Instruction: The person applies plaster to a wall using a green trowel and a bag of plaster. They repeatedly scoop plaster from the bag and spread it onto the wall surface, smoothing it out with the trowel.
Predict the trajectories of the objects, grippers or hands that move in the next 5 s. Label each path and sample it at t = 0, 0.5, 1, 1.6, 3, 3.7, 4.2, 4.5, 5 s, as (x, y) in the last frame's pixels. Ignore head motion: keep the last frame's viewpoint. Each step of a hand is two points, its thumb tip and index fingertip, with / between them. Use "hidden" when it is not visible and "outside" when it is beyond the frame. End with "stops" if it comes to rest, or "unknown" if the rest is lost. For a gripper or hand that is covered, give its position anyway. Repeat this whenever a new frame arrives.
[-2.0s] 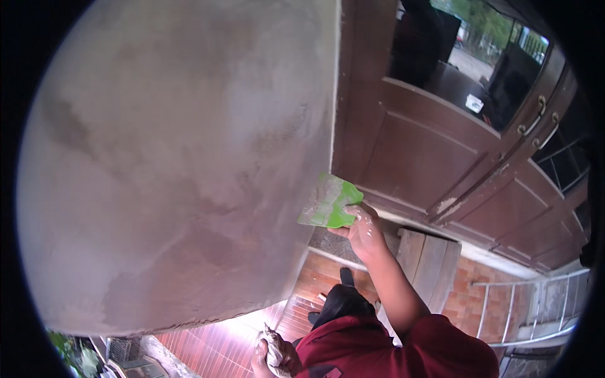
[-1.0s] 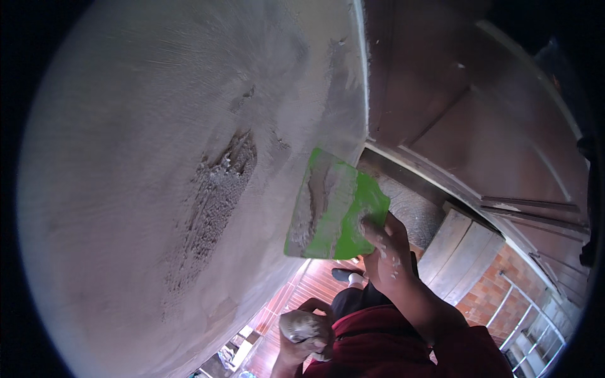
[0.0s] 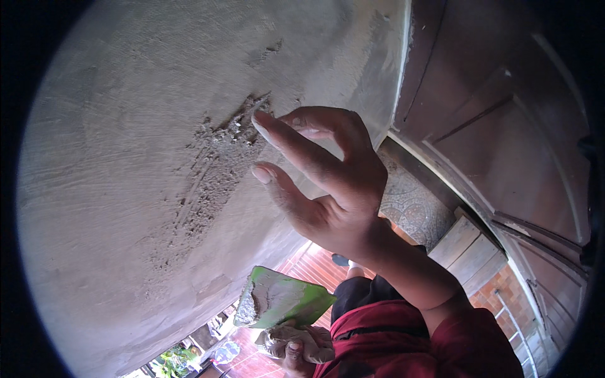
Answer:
green plastic trowel: (282, 300) (280, 294) (295, 290) (284, 294) stops
left hand: (290, 343)/(275, 324) (289, 340)/(262, 324) (294, 334)/(288, 314) (280, 339)/(280, 320) (279, 339)/(278, 320) (278, 341)/(274, 320) (287, 337)/(252, 330) (275, 340)/(264, 321) (297, 339)/(274, 338)
right hand: (268, 168)/(261, 124) (293, 184)/(304, 129) unknown

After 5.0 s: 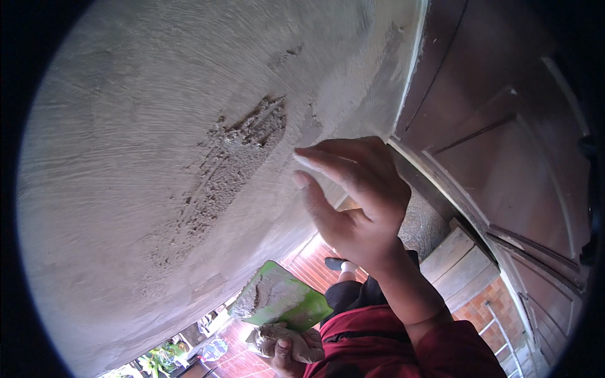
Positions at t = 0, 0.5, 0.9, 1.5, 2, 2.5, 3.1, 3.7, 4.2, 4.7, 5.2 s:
green plastic trowel: (279, 297) (280, 298) (280, 297) (280, 296) (278, 292) (290, 290) (312, 294) (347, 230) (243, 168) (180, 275) (223, 328)
small plastic bag of plaster: (283, 342) (284, 343) (284, 342) (283, 340) (280, 342) (282, 342) (293, 340) (288, 333) (252, 342) (241, 345) (248, 345)
left hand: (290, 339)/(269, 337) (291, 336)/(276, 346) (280, 342)/(254, 324) (292, 341)/(277, 338) (272, 341)/(267, 319) (285, 344)/(281, 315) (308, 338)/(303, 321) (305, 338)/(305, 321) (262, 347)/(265, 335) (251, 353)/(252, 343) (258, 352)/(260, 340)
right hand: (307, 178)/(306, 158) (279, 157)/(274, 140) (288, 167)/(297, 151) (337, 175)/(329, 152) (338, 195)/(336, 165) (376, 243)/(370, 223) (409, 281)/(402, 284) (370, 264)/(369, 252) (243, 210)/(243, 171) (190, 290)/(180, 273) (246, 352)/(245, 336)

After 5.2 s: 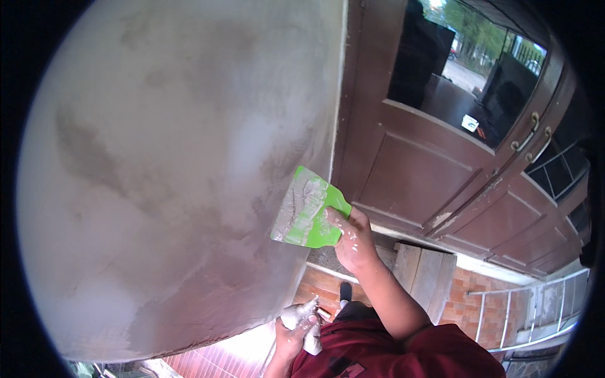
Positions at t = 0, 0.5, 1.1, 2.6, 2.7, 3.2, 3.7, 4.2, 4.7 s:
green plastic trowel: (309, 210) (339, 161) (281, 201) (305, 145) (285, 166) (305, 150) (322, 164) (297, 225) (275, 221)
small plastic bag of plaster: (301, 320) (319, 291) (350, 272) (329, 301) (324, 305) (331, 303) (345, 280) (360, 256) (364, 256)
left hand: (314, 316)/(309, 310) (324, 292)/(321, 284) (365, 292)/(363, 269) (345, 326)/(343, 302) (338, 331)/(341, 307) (343, 329)/(344, 310) (355, 295)/(360, 288) (380, 258)/(374, 262) (378, 262)/(370, 260)
right hand: (329, 211)/(324, 206) (341, 168)/(341, 161) (286, 233)/(285, 199) (302, 174)/(304, 153) (283, 208)/(288, 168) (300, 177)/(308, 149) (327, 193)/(331, 163) (315, 245)/(307, 228) (278, 251)/(278, 222)

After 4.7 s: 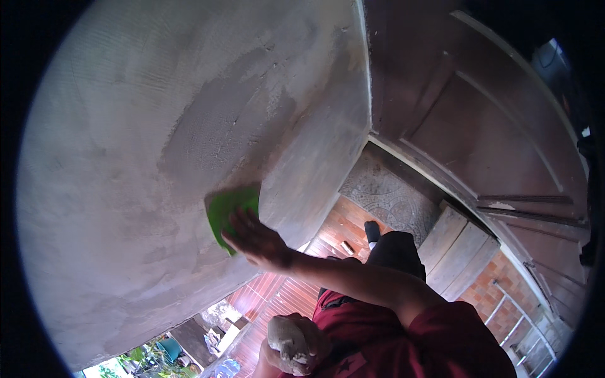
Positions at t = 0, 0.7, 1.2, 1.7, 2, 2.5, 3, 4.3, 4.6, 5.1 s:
green plastic trowel: (233, 215) (228, 166) (335, 140) (230, 231) (312, 164) (275, 236) (217, 265) (186, 261) (216, 297) (202, 283)
small plastic bag of plaster: (288, 342) (293, 345) (304, 344) (307, 346) (295, 349) (254, 357) (232, 355) (213, 365) stops
left hand: (293, 365)/(295, 349) (305, 374)/(307, 353) (308, 375)/(320, 351) outside/(324, 356) (303, 377)/(316, 353) (259, 376)/(270, 357) (235, 371)/(241, 356) outside/(221, 372) (215, 376)/(217, 367) (217, 375)/(218, 364)
right hand: (240, 247)/(222, 231) (243, 204)/(219, 184) (343, 151)/(345, 140) (254, 250)/(231, 233) (312, 185)/(313, 167) (280, 250)/(274, 235) (237, 280)/(222, 274) (214, 286)/(189, 283) (229, 316)/(229, 305) (210, 301)/(211, 289)

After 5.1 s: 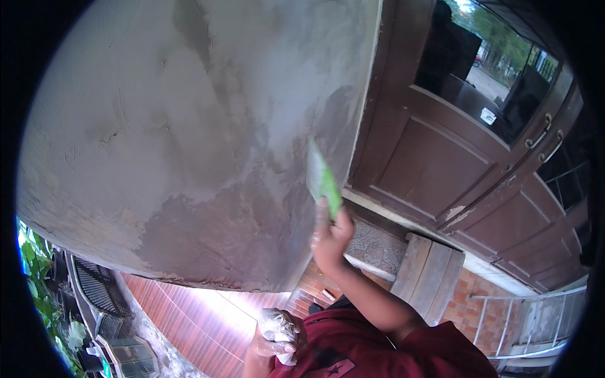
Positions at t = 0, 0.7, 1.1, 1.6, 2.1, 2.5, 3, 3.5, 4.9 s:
green plastic trowel: (322, 178) (357, 160) (330, 108) (354, 123) (301, 189) (339, 107) (330, 156) (293, 193) (344, 123)
small plastic bag of plaster: (278, 332) (290, 319) (305, 297) (350, 257) (376, 247) (379, 242) (388, 227) (382, 234) hidden
left hand: (290, 351)/(290, 331) (311, 334)/(314, 316) (328, 308)/(328, 290) (369, 276)/(363, 261) (392, 262)/(384, 250) (396, 258)/(386, 245) (406, 242)/(399, 232) (399, 249)/(389, 239) (404, 240)/(391, 227)
right hand: (316, 206)/(322, 190) (355, 172)/(356, 166) (331, 139)/(335, 112) (359, 145)/(361, 126) (319, 213)/(317, 187) (329, 133)/(342, 105) (343, 182)/(345, 158) (307, 221)/(306, 196) (342, 143)/(348, 126)

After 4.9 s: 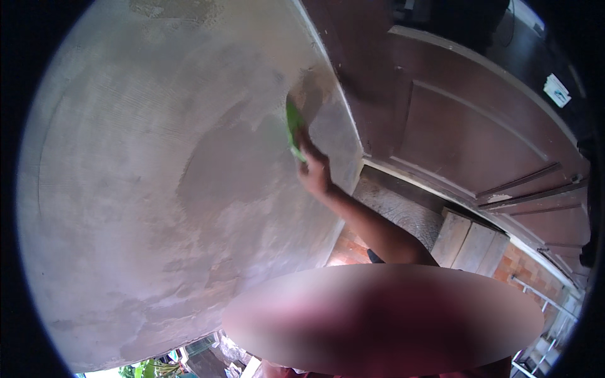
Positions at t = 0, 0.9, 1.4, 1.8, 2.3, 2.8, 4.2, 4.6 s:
green plastic trowel: (295, 126) (263, 207) (295, 174) (269, 260) (261, 223) (270, 191) (256, 250) (300, 193)
small plastic bag of plaster: hidden (282, 342) (272, 345) (265, 347) (249, 351) (243, 353) (246, 363) (246, 365)
left hand: (295, 369)/(296, 343) (293, 369)/(295, 345) (284, 367)/(287, 345) (268, 367)/(273, 348) (251, 366)/(258, 350) (245, 366)/(255, 352) (248, 377)/(250, 363) outside/(253, 368)
right hand: (300, 154)/(299, 131) (272, 235)/(261, 213) (299, 202)/(298, 179) (292, 274)/(278, 263) (274, 246)/(263, 231) (273, 215)/(273, 196) (276, 264)/(260, 258) (303, 210)/(310, 199)

